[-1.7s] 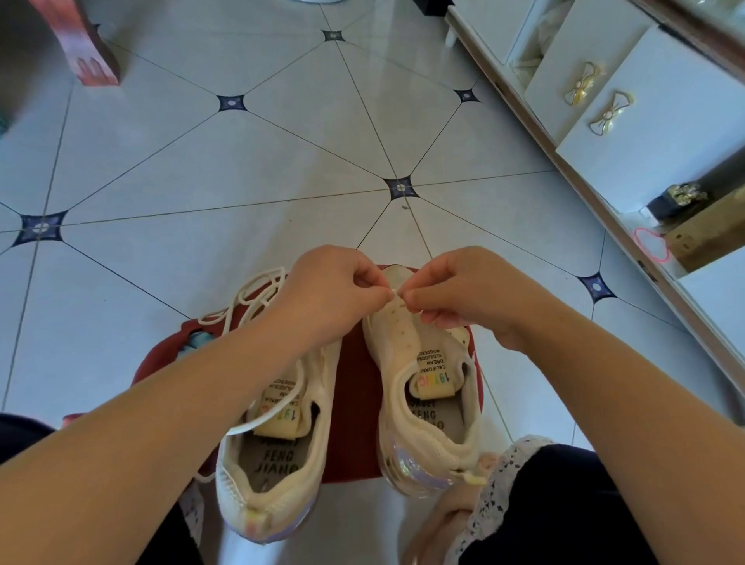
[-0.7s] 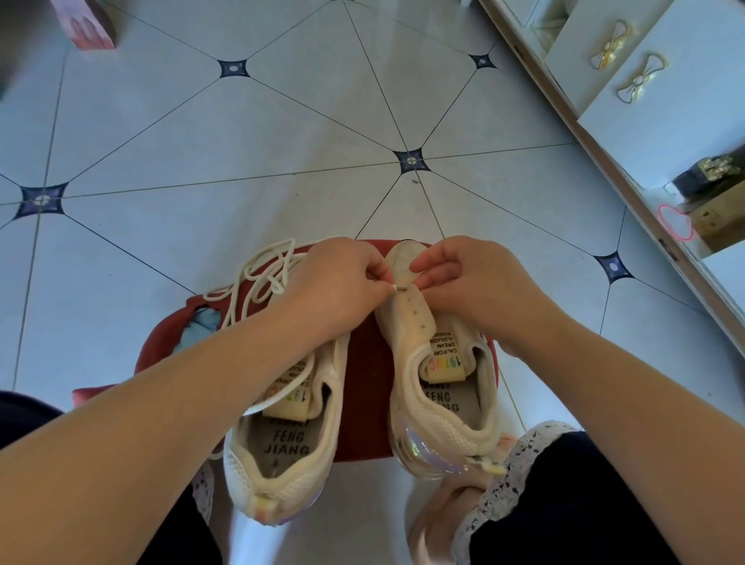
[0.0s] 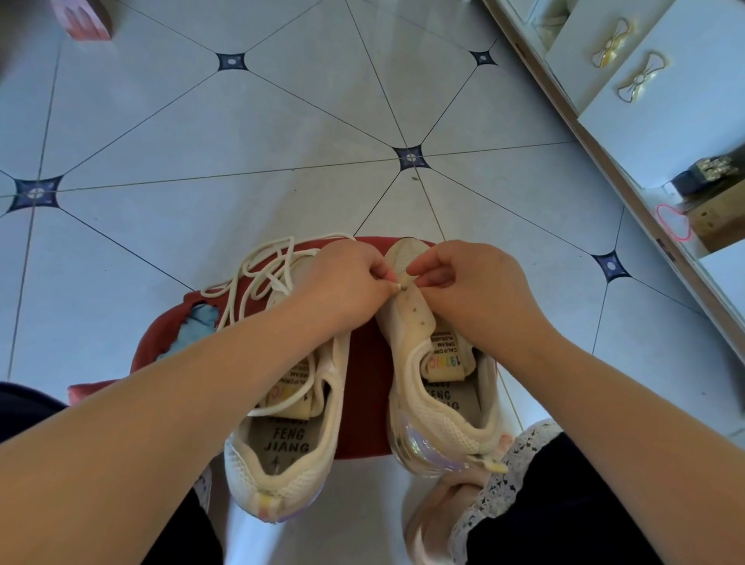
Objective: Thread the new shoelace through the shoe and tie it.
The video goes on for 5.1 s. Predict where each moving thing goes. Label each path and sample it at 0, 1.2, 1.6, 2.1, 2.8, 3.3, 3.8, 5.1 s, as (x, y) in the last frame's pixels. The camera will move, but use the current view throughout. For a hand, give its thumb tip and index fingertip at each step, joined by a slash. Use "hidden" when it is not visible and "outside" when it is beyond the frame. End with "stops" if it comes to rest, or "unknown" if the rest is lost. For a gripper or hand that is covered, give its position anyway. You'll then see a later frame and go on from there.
white shoelace: (397, 284) (398, 290) (417, 284) (406, 287) (436, 272) (431, 251) (442, 247) (437, 286)
left hand: (402, 277)/(404, 280) (441, 325)/(431, 276) (457, 337)/(410, 289) (393, 278)/(377, 297) (398, 280)/(381, 297) (431, 267)/(441, 227) (442, 242)/(445, 253) (437, 279)/(437, 289)
right hand: (408, 285)/(402, 269) (421, 292)/(424, 264) (414, 290)/(420, 265) (417, 287)/(427, 271) (488, 238)/(475, 244) (447, 254)/(444, 253) (424, 304)/(446, 315) (452, 311)/(430, 294)

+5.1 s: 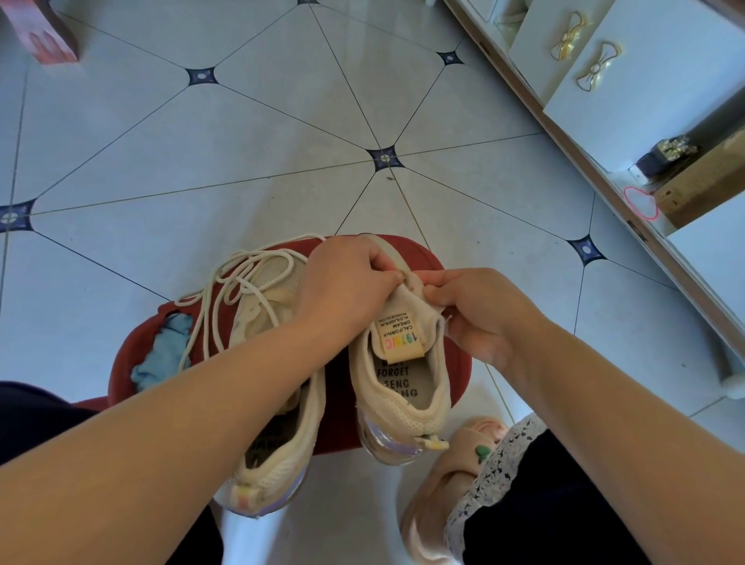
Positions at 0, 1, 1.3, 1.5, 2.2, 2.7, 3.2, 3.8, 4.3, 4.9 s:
white shoelace: (402, 276) (401, 279) (404, 281) (406, 281) (414, 276) (447, 265) (483, 247) (404, 271) (440, 260) (416, 268)
left hand: (402, 269)/(401, 278) (400, 272)/(406, 281) (403, 275)/(414, 278) (402, 272)/(413, 272) (448, 278)/(427, 255) (461, 296)/(433, 280) (448, 296)/(421, 275) (418, 274)/(412, 244) (406, 286)/(411, 272) (418, 286)/(398, 242)
right hand: (421, 300)/(397, 284) (423, 293)/(405, 283) (402, 298)/(402, 285) (402, 299)/(405, 283) (428, 277)/(425, 279) (469, 231)/(470, 211) (589, 164)/(612, 118) (413, 279)/(414, 284) (525, 217)/(511, 216) (396, 269)/(411, 281)

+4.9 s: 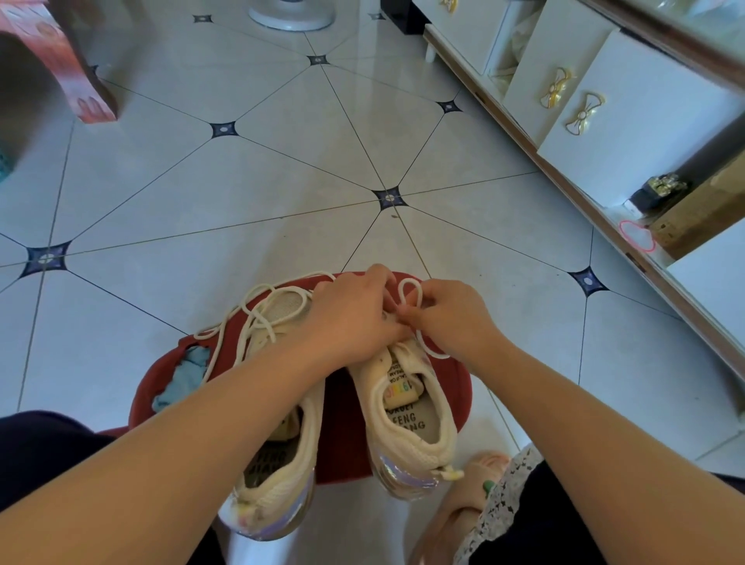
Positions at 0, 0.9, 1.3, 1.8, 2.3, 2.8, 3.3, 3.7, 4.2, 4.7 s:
white shoelace: (412, 303) (400, 313) (445, 285) (413, 299) (432, 339) (425, 266) (402, 215) (401, 322) (387, 324) (390, 323)
left hand: (414, 319)/(396, 279) (413, 324)/(398, 278) (399, 325)/(397, 288) (348, 355)/(347, 329) (331, 195)/(349, 195) unknown
right hand: (394, 303)/(407, 315) (398, 315)/(405, 321) (505, 241)/(502, 241) (433, 253)/(446, 268) (427, 247)/(440, 263) (438, 142)/(427, 177) (533, 140)/(524, 154) (494, 213)/(480, 182) (407, 229)/(374, 214) (407, 302)/(411, 300)

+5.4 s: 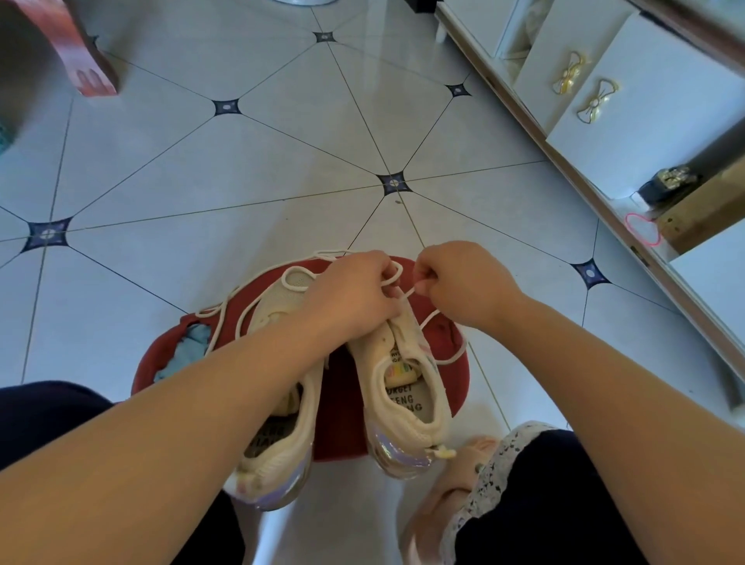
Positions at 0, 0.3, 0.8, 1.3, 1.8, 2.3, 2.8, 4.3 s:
white shoelace: (405, 291) (411, 290) (411, 303) (377, 294) (366, 295) (362, 298) (357, 297) (353, 303)
left hand: (402, 297)/(399, 280) (405, 298)/(400, 275) (374, 271)/(369, 275) (371, 307)/(366, 313) (357, 320)/(367, 311) (353, 319)/(353, 298) (350, 318)/(354, 299) (357, 309)/(359, 288)
right hand: (419, 274)/(416, 278) (427, 267)/(424, 270) (433, 232)/(413, 229) (379, 297)/(376, 294) (366, 312)/(366, 310) (362, 317)/(366, 322) (362, 317)/(365, 315) (345, 317)/(345, 299)

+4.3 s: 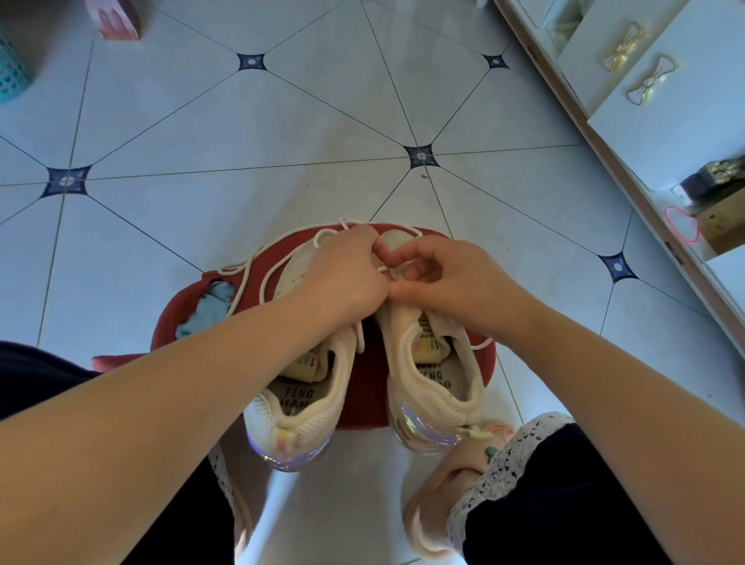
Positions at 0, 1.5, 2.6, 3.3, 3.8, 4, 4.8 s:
white shoelace: (388, 270) (358, 273) (376, 300) (359, 282) (368, 281) (379, 285) (409, 243)
left hand: (390, 278)/(394, 256) (338, 209)/(355, 211) (376, 323)/(376, 295) (378, 239)/(359, 249) (399, 191)/(414, 207) (412, 220)/(442, 203) (357, 207)/(365, 208)
right hand: (380, 284)/(381, 266) (408, 302)/(420, 273) (398, 305)/(421, 264) (398, 302)/(421, 262) (402, 305)/(412, 268) (419, 310)/(421, 267) (530, 233)/(527, 244)

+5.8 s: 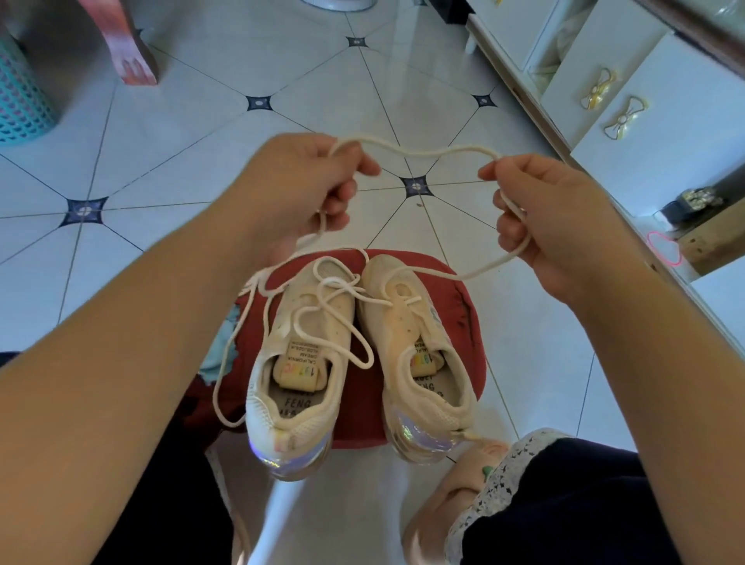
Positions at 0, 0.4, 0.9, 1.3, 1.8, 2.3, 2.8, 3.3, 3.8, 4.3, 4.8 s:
white shoelace: (431, 154) (395, 185) (371, 211) (414, 247) (414, 276) (414, 297) (423, 302) (412, 305) stops
left hand: (354, 149)/(374, 171) (362, 102)/(387, 103) (319, 141)/(341, 135) (439, 245)/(437, 216) (414, 258)/(416, 267) (407, 281)/(409, 282) (424, 297)/(429, 304) (416, 301)/(417, 311) (416, 292)/(412, 309) (418, 295)/(412, 310) (414, 297)/(419, 296)
right hand: (493, 167)/(475, 176) (406, 218)/(415, 188) (442, 223)/(425, 239) (426, 238)/(411, 232) (405, 282)/(426, 275) (439, 302)/(442, 316) (432, 298)/(428, 316) (439, 317)/(427, 318) (439, 317)/(425, 317) (435, 315)/(427, 317) (420, 306)/(424, 310)

